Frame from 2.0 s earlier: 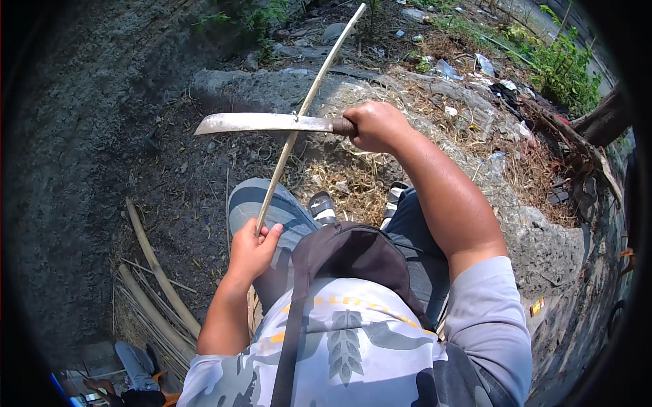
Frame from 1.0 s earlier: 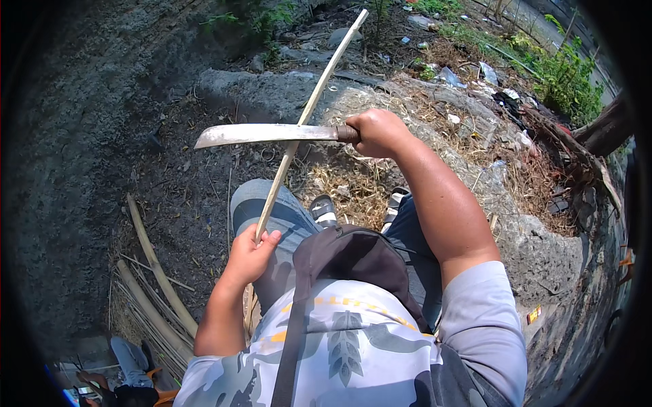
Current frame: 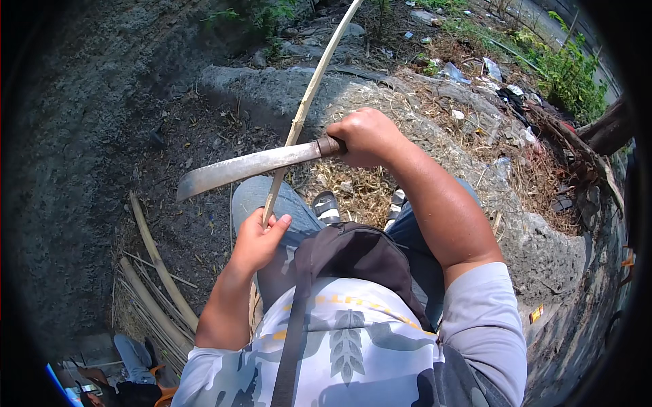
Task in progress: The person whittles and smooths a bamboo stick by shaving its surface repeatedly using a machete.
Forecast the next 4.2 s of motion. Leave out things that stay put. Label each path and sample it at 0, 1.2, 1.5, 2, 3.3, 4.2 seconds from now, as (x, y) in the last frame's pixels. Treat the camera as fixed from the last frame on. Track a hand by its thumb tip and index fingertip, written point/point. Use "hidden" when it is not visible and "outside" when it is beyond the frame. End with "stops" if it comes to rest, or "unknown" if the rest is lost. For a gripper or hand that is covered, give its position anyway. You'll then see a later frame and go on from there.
machete with a wooden handle: (261, 161) (284, 103) (277, 128) (295, 100) (297, 119) (297, 103)
long pale bamboo stick: (291, 140) (303, 132) (299, 141) (287, 142) (284, 146) (292, 143)
left hand: (287, 217)/(275, 224) (284, 227)/(270, 234) (281, 233)/(268, 241) (259, 248)/(247, 256) (259, 258)/(248, 265) (264, 255)/(253, 263)
right hand: (350, 150)/(346, 141) (359, 136)/(352, 129) (359, 140)/(354, 134) (373, 129)/(368, 122) (376, 139)/(369, 133) (367, 136)/(367, 127)

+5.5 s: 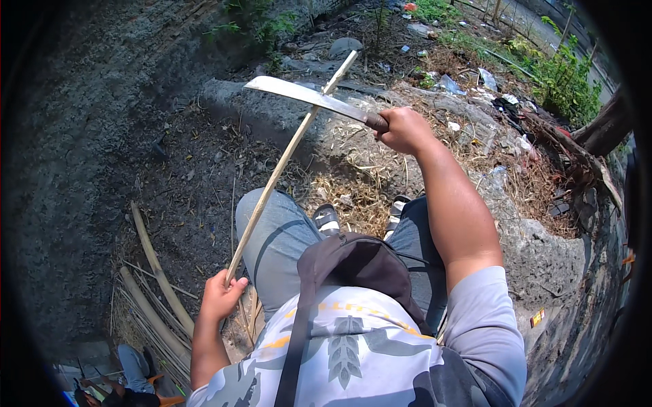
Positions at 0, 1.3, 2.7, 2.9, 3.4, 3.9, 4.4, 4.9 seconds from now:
machete with a wooden handle: (320, 100) (285, 132) (279, 137) (333, 80) (266, 159) (276, 161) (263, 187) (256, 181)
long pale bamboo stick: (282, 165) (289, 149) (306, 156) (313, 154) (291, 151) (299, 149) (291, 163) (290, 156)
left hand: (247, 280)/(235, 286) (267, 251)/(254, 258) (287, 245)/(273, 251) (284, 252)/(272, 256) (285, 239)/(274, 243) (290, 241)/(277, 245) (297, 231)/(285, 235) (299, 220)/(285, 222)
right hand: (379, 134)/(382, 128) (361, 149)/(362, 140) (364, 150)/(359, 141) (378, 131)/(378, 125) (351, 161)/(346, 153) (357, 156)/(352, 148) (345, 167)/(341, 158) (339, 165)/(338, 157)

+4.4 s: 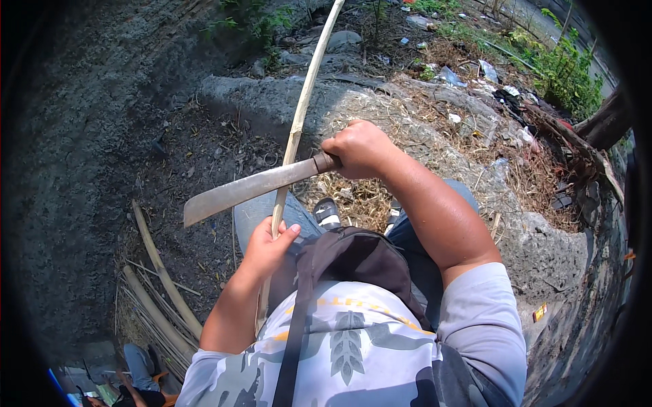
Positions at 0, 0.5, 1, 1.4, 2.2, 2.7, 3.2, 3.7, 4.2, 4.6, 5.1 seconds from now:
machete with a wooden handle: (262, 182) (254, 177) (257, 177) (272, 140) (265, 147) (326, 84) (276, 152) (283, 127) (303, 108) (273, 169) (281, 129)
left hand: (296, 226)/(284, 230) (299, 215)/(284, 217) (298, 219)/(285, 219) (296, 230)/(282, 230) (296, 225)/(280, 226) (285, 248)/(271, 249) (288, 255)/(272, 252) (286, 261)/(272, 256) (276, 268)/(262, 266) (276, 267)/(260, 264) (272, 272)/(257, 268)
right hand: (344, 161)/(340, 152) (338, 159)/(337, 151) (338, 161)/(335, 154) (352, 150)/(349, 140) (347, 155)/(342, 145) (381, 126)/(379, 120) (357, 148)/(354, 139) (360, 143)/(358, 136) (376, 133)/(373, 126) (354, 156)/(351, 147) (360, 144)/(360, 136)

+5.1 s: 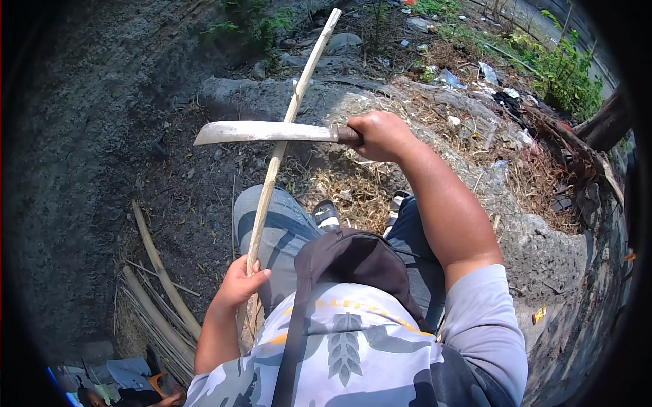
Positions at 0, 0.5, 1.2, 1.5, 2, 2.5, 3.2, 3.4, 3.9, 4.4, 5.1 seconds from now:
machete with a wooden handle: (279, 131) (304, 101) (287, 112) (270, 170) (290, 107) (328, 65) (270, 179) (286, 123) (271, 164) (280, 105) (278, 120)
long pale bamboo stick: (278, 153) (290, 154) (277, 154) (276, 149) (276, 155) (288, 155) (281, 157) (288, 158) (290, 160) (283, 145) (292, 153)
right hand: (358, 146)/(358, 138) (369, 132)/(376, 124) (359, 133)/(362, 126) (347, 154)/(348, 143) (358, 133)/(365, 124) (376, 114)/(386, 109) (349, 151)/(349, 143) (365, 138)/(361, 130) (351, 146)/(351, 139) (350, 136)/(358, 129) (357, 141)/(357, 134)

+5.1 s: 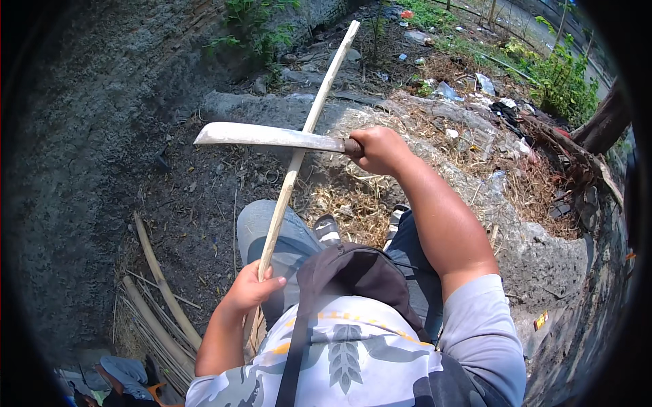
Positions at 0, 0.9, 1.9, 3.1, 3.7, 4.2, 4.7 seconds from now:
machete with a wooden handle: (280, 136) (276, 142) (276, 148) (292, 135) (303, 112) (271, 177) (375, 59)
long pale bamboo stick: (293, 169) (293, 168) (291, 173) (296, 171) (298, 165) (290, 162) (283, 152)
left hand: (285, 281)/(267, 277) (290, 274)/(271, 268) (287, 279)/(271, 275) (286, 274)/(270, 270) (287, 270)/(273, 265) (287, 269)/(273, 266) (269, 277)/(254, 277)
right hand: (356, 157)/(357, 150) (356, 156)/(353, 147) (353, 157)/(352, 150) (366, 152)/(362, 147) (373, 140)/(370, 134) (349, 168)/(349, 160) (388, 119)/(397, 115)

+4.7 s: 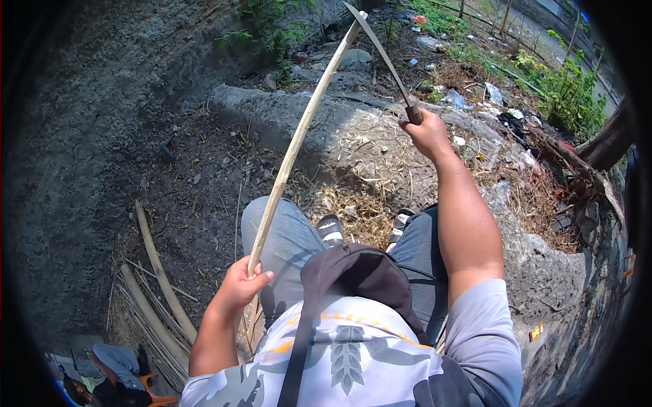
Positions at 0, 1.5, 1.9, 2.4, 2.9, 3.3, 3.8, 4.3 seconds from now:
machete with a wooden handle: (389, 63) (285, 191) (351, 80) (289, 178) (291, 175) (319, 118) (302, 131) (289, 148)
long pale bamboo stick: (292, 151) (301, 164) (302, 153) (313, 163) (324, 164) (306, 165) (301, 159) (295, 163)
left hand: (272, 275)/(256, 274) (274, 259)/(260, 262) (268, 266)/(253, 268) (284, 265)/(268, 265) (285, 263)/(270, 265) (276, 271)/(264, 274) (271, 270)/(257, 273) (278, 268)/(268, 269)
right hand: (399, 124)/(407, 121) (361, 169)/(360, 159) (382, 136)/(391, 132) (362, 172)/(362, 163) (363, 176)/(362, 167) (381, 153)/(379, 145) (371, 158)/(374, 150) (362, 160)/(363, 152)

